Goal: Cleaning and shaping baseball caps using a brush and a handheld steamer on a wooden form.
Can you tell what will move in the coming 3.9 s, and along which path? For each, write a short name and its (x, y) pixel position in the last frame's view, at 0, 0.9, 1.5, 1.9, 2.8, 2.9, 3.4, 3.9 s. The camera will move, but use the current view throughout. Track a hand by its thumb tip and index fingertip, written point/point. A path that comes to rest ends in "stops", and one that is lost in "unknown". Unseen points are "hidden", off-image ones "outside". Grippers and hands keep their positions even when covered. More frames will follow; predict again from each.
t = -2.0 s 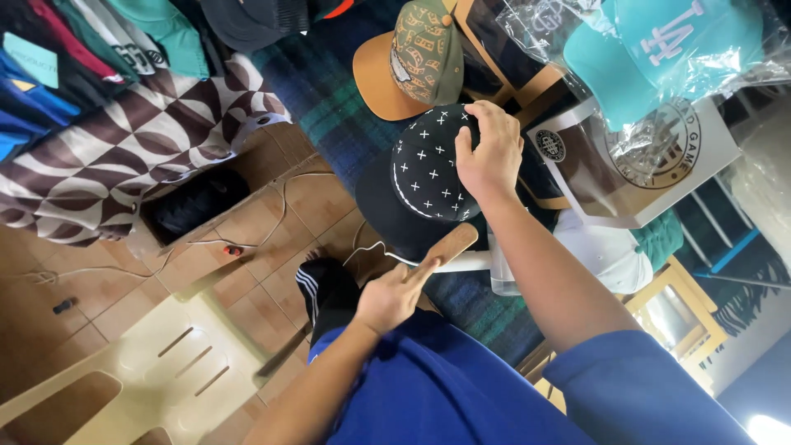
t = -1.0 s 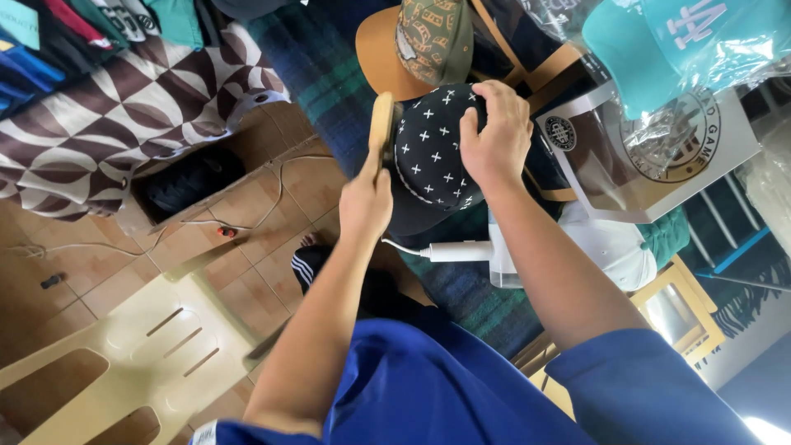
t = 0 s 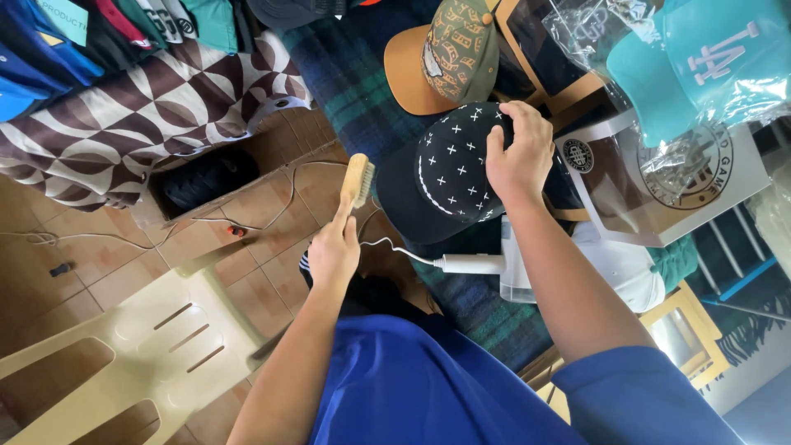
wooden bristle brush: (351, 198) (408, 220) (409, 232) (445, 233) (423, 124) (419, 122) (469, 114) (454, 64)
left hand: (352, 222)/(348, 196) (411, 252)/(400, 219) (415, 268)/(408, 232) (414, 237)/(435, 236) (408, 159)/(412, 127) (408, 151)/(412, 123) (444, 141)/(464, 112) (423, 84)/(443, 58)
right hand: (497, 130)/(502, 110) (504, 132)/(504, 111) (499, 133)/(503, 113) (501, 132)/(502, 110) (525, 125)/(525, 98) (525, 124)/(524, 99) (540, 125)/(527, 105) (536, 145)/(534, 136)

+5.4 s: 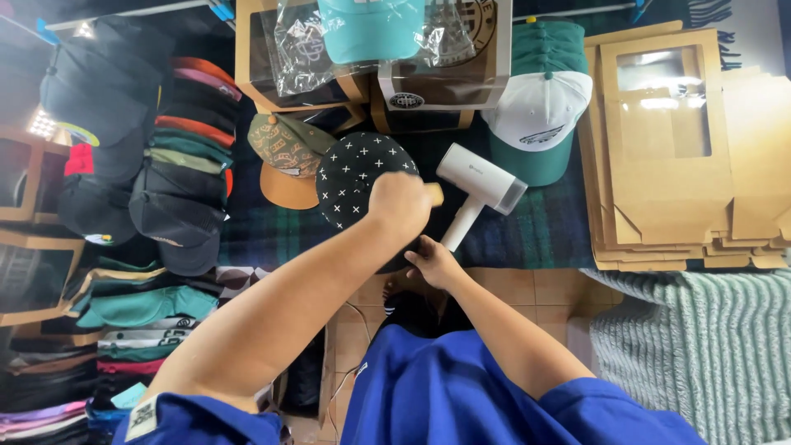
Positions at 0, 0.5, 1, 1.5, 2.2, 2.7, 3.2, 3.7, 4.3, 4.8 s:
wooden bristle brush: (431, 194) (363, 135) (296, 183) (301, 237) (322, 204) (293, 215) stops
white handheld steamer: (477, 188) (477, 188) (477, 188) (477, 188) (484, 191) (386, 149) (391, 103) (384, 112) (459, 163) (459, 189)
left hand: (415, 205)/(411, 214) (357, 153)/(352, 155) (288, 205)/(293, 191) (294, 250)/(302, 257) (310, 216)/(306, 210) (336, 174)/(338, 150) (335, 179)/(329, 151) stops
right hand: (398, 255)/(404, 253) (411, 260)/(409, 257) (424, 261)/(425, 254) (426, 256)/(427, 254) (476, 221)/(489, 220) (408, 196)/(430, 175) (407, 149)/(428, 109) (404, 148)/(419, 113) (456, 204)/(466, 199) (456, 232)/(466, 226)

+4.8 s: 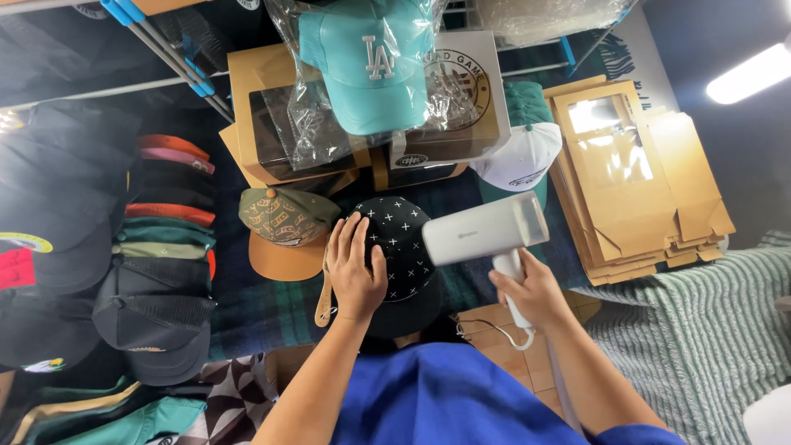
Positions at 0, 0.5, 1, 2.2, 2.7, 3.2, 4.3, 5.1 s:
white handheld steamer: (491, 235) (480, 234) (491, 267) (337, 218) (305, 195) (285, 214) (279, 235) (294, 287)
left hand: (373, 246)/(365, 218) (372, 245)/(364, 219) (374, 247)/(366, 218) (366, 262)/(318, 222) (316, 230)/(277, 208) (309, 253)/(274, 226) (296, 271)/(291, 281) (321, 327)/(316, 319)
right hand: (492, 274)/(498, 267) (468, 281)/(477, 282) (480, 304)/(484, 299) (379, 243)/(381, 241) (381, 235)/(387, 242) (384, 234)/(386, 242) (388, 229)/(386, 237) (381, 236)/(379, 241)

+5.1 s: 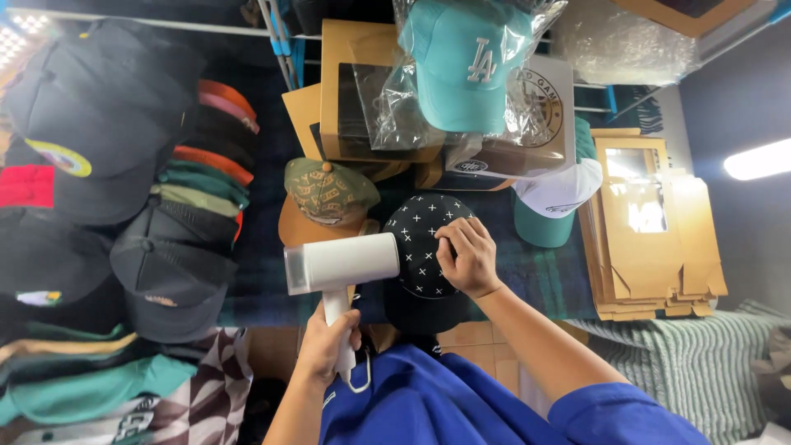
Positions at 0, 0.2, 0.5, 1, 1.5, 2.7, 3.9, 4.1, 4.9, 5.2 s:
white handheld steamer: (340, 268) (341, 279) (381, 282) (455, 174) (385, 302) (394, 349) (369, 332) (369, 323) (502, 313) (503, 287)
left hand: (358, 313)/(350, 305) (365, 320)/(352, 296) (398, 325)/(369, 308) (439, 224)/(409, 176) (417, 326)/(402, 325) (424, 375)/(428, 392) (400, 349)/(398, 361) (404, 340)/(388, 326) (488, 345)/(477, 315) (499, 337)/(500, 299)
right hand: (445, 235)/(440, 239) (445, 237)/(439, 241) (460, 228)/(451, 233) (459, 250)/(458, 260) (455, 252)/(457, 263) (453, 249)/(457, 264) (454, 245)/(458, 261) (453, 245)/(457, 260) (515, 327)/(509, 271) (499, 315)/(497, 288)

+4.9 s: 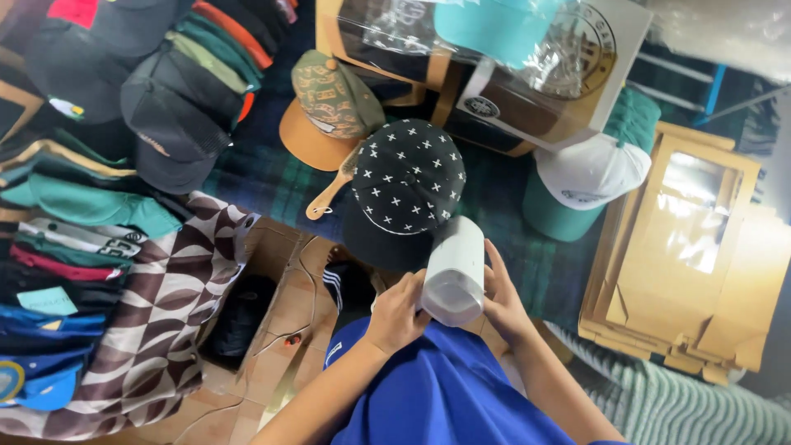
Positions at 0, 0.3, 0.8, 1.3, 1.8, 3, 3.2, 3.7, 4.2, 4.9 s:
wooden bristle brush: (336, 185) (336, 185) (336, 185) (344, 166) (327, 161) (356, 109) (414, 160) (328, 162) (329, 180) (334, 250)
white handheld steamer: (452, 274) (480, 261) (522, 218) (510, 238) stops
left hand: (432, 305)/(430, 270) (444, 300)/(458, 262) (346, 228)/(352, 221) (339, 197)/(341, 181) (329, 194)/(335, 171) (356, 139)/(361, 122) (397, 195)/(404, 182) (332, 193)/(330, 169) (349, 221)/(340, 189) (361, 277)/(345, 252)
right hand: (461, 295)/(487, 242) (465, 287)/(481, 263) (514, 224)/(509, 218) (513, 255)/(503, 258) (427, 161)/(430, 138) (470, 188)/(464, 162) (469, 190)/(466, 167) (454, 120)/(444, 103) (394, 121)/(383, 111) (397, 123)/(385, 124)

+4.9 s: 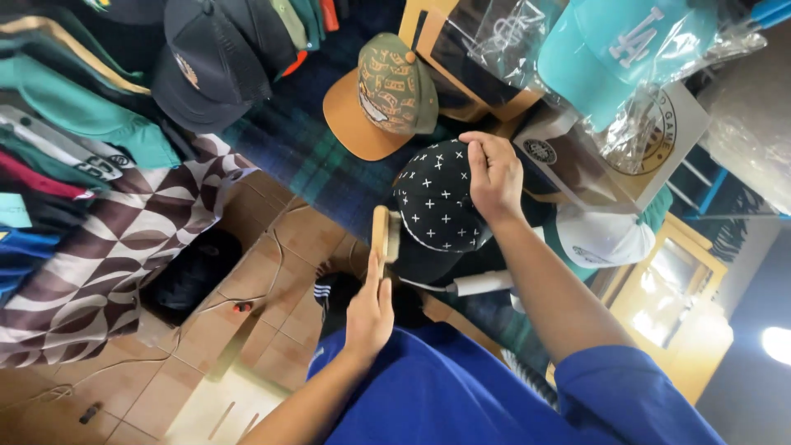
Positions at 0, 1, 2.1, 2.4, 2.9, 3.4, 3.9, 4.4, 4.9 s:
wooden bristle brush: (381, 250) (377, 240) (458, 268) (330, 266) (420, 157) (409, 148) (498, 183) (513, 237) (530, 231)
left hand: (388, 280)/(374, 249) (389, 266)/(373, 235) (428, 291)/(456, 271) (342, 292)/(330, 296) (409, 197)/(409, 161) (389, 168)/(398, 145) (472, 187)/(496, 178) (492, 235)/(493, 229) (510, 228)/(510, 234)
right hand: (476, 143)/(461, 139) (461, 150)/(458, 149) (466, 150)/(458, 149) (468, 147)/(462, 147) (504, 145)/(486, 145) (498, 216)/(519, 193) (425, 253)/(444, 246) (423, 258)/(426, 261) (422, 265)/(419, 269)

